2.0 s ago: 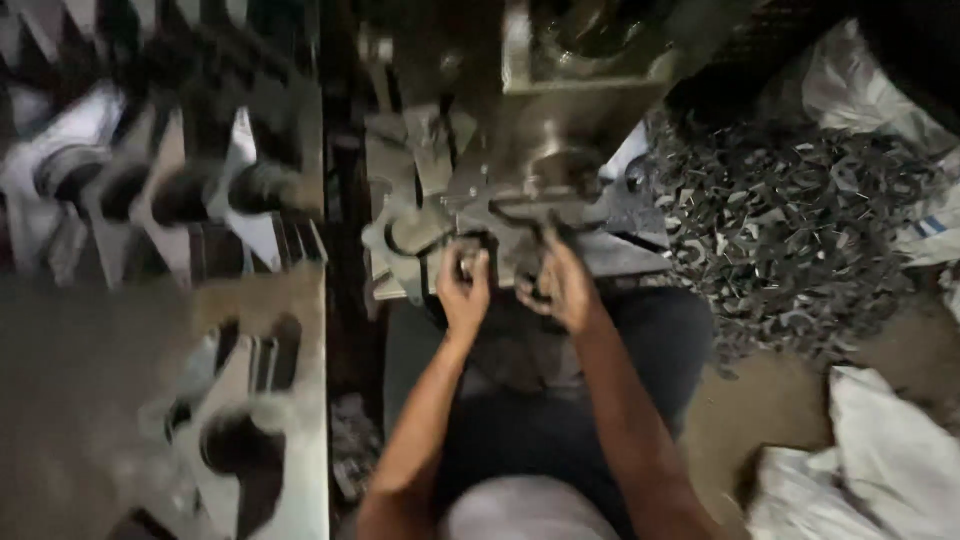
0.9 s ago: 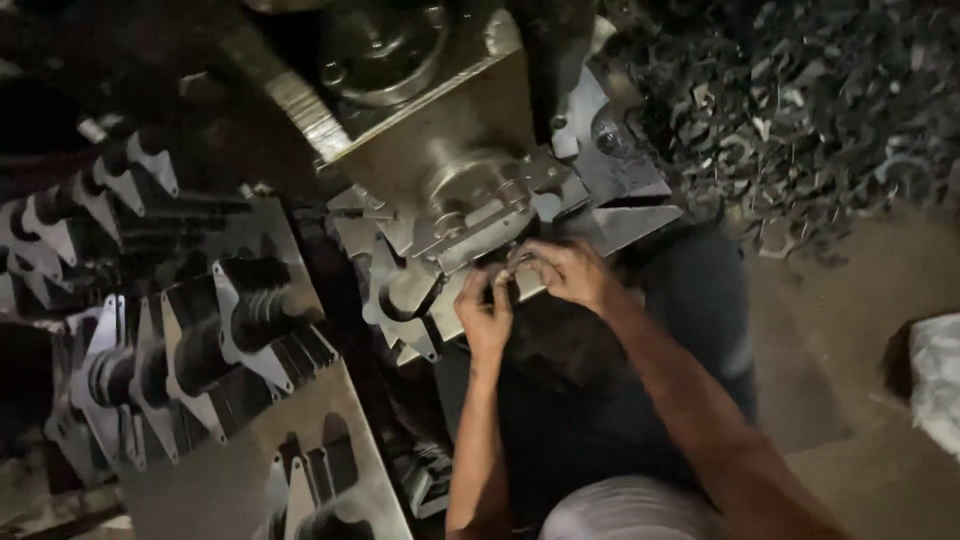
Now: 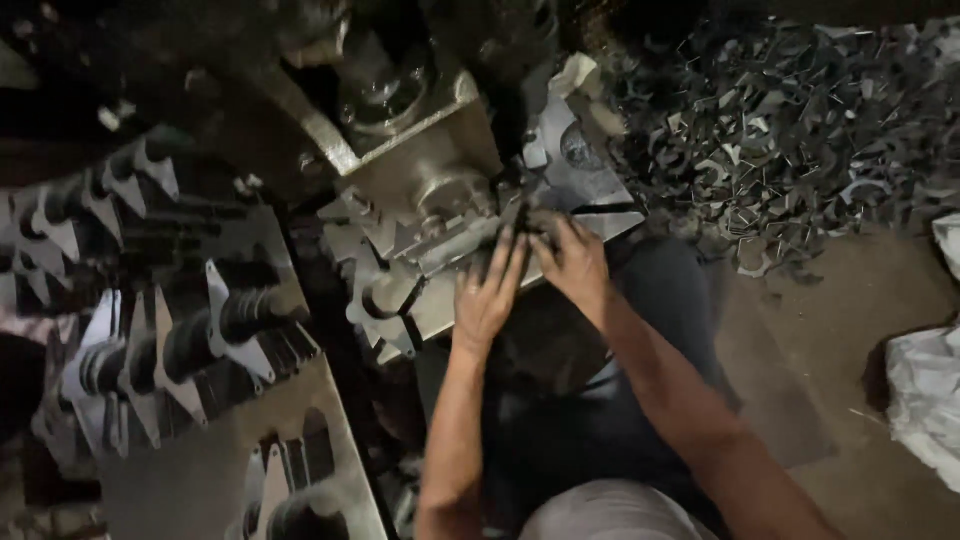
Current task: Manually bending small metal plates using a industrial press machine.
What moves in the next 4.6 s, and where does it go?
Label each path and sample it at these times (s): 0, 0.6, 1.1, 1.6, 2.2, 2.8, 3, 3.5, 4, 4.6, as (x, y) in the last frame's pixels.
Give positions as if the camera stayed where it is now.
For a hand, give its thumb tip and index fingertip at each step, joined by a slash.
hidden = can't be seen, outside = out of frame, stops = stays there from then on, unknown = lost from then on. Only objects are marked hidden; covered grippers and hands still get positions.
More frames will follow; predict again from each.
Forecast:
curved flat metal plate: (365, 307) (365, 307) (365, 307) (365, 307) (360, 289) (441, 247) (433, 242) (436, 242) (462, 228) (474, 248)
left hand: (509, 256)/(513, 235) (467, 274)/(426, 257) (452, 256)/(445, 252) (450, 257)/(440, 250) (353, 293)/(338, 297) (453, 258)/(458, 270) (453, 265)/(454, 275) (454, 266)/(456, 271) (463, 260)/(433, 242) (475, 268)/(465, 272)
right hand: (526, 236)/(537, 211) (522, 241)/(518, 216) (526, 222)/(514, 207) (521, 225)/(527, 211) (638, 153)/(624, 162) (492, 262)/(492, 273) (484, 258)/(482, 273) (482, 253)/(486, 273) (516, 233)/(520, 256) (526, 263)/(516, 273)

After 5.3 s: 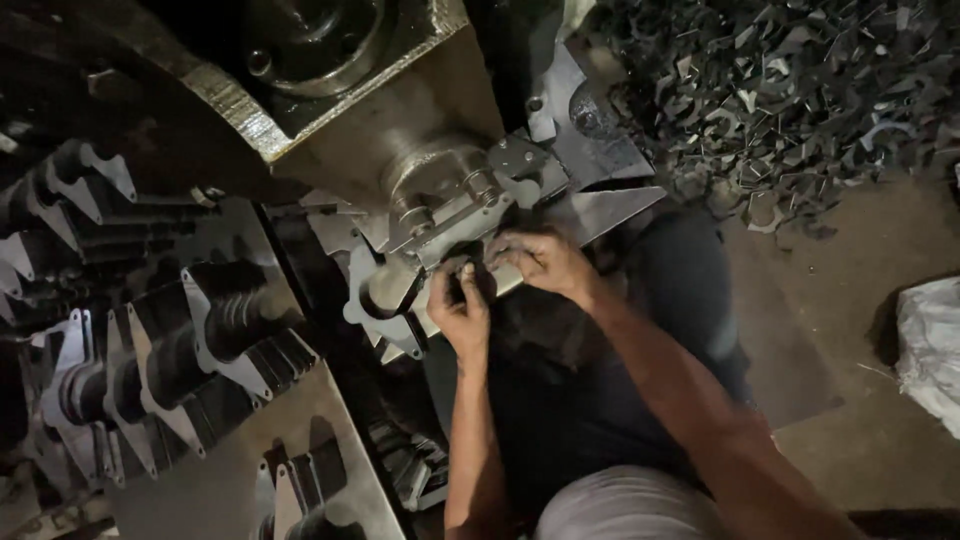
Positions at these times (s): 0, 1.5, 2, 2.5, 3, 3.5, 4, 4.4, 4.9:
curved flat metal plate: (477, 226) (458, 206) (465, 213) (461, 217) hidden hidden hidden hidden hidden
curved flat metal plate: (362, 309) (362, 309) (362, 309) (362, 309) (352, 307) (350, 305) (439, 263) (425, 247) (439, 254)
left hand: (467, 269)/(465, 263) (441, 262)/(426, 256) (438, 259)/(435, 254) (431, 259)/(413, 248) (319, 312)/(332, 322) (361, 296)/(323, 301) (446, 267)/(438, 266) (434, 272)/(441, 277) (452, 276)/(434, 272)
right hand: (506, 255)/(494, 255) (519, 217)/(505, 199) (513, 209)/(510, 196) (497, 209)/(514, 175) (608, 135)/(587, 147) (476, 288)/(482, 294) (490, 277)/(492, 291) (470, 253)/(469, 271) (468, 234)/(470, 256)

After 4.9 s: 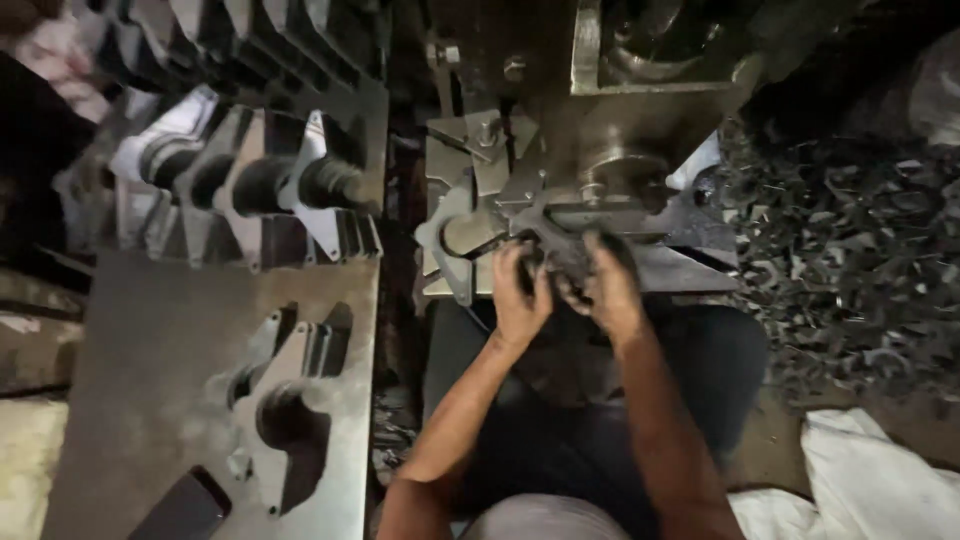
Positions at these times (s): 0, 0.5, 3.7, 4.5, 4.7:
curved flat metal plate: (549, 235) (572, 232) hidden hidden hidden
left hand: (541, 261)/(527, 248) (538, 233)/(542, 208) (482, 348)/(490, 332) (488, 355)/(493, 344) (476, 369)/(480, 358)
right hand: (580, 233)/(567, 253) (638, 236)/(583, 248) unknown

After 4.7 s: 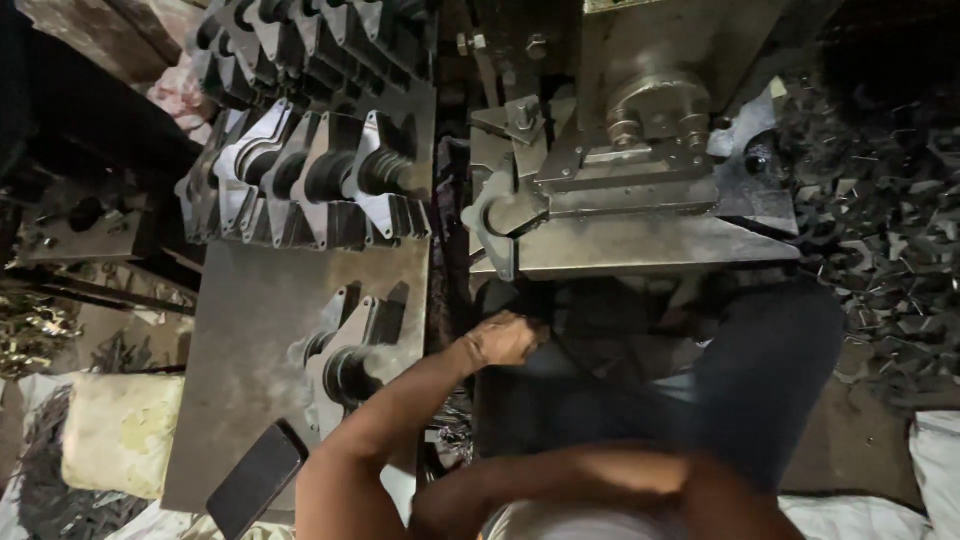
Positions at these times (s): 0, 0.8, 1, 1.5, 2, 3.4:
curved flat metal plate: hidden (645, 192) (656, 198) (652, 200) (639, 198) (632, 172)
left hand: (523, 355)/(527, 345) (509, 331)/(505, 332) (507, 337)/(508, 330) (506, 335)/(521, 317) (582, 313)/(591, 300) (583, 200)/(586, 198)
right hand: outside (638, 243)/(633, 230) (663, 240)/(654, 224) (656, 246)/(658, 224) (644, 239)/(650, 219) (670, 190)/(670, 173)

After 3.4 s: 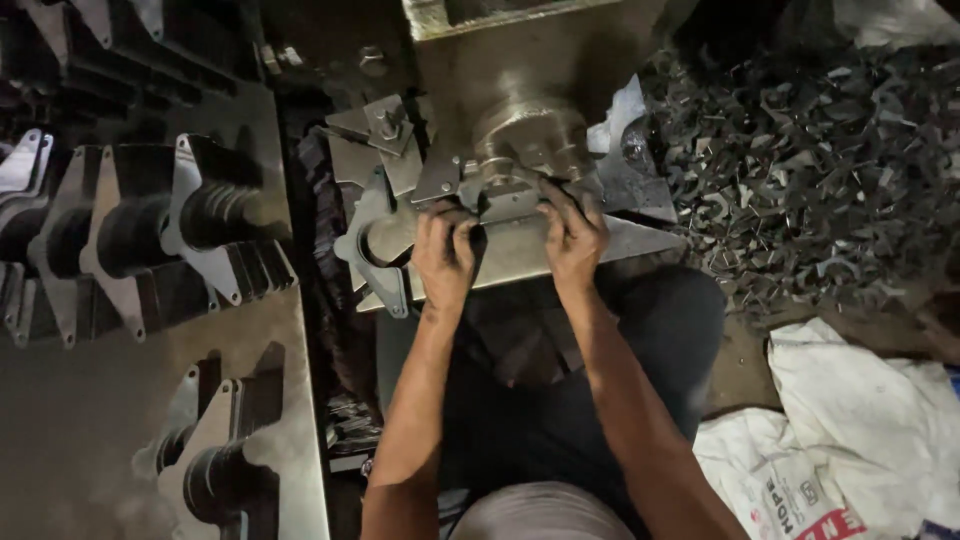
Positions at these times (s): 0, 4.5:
left hand: (463, 219)/(464, 218) (412, 232)/(402, 230)

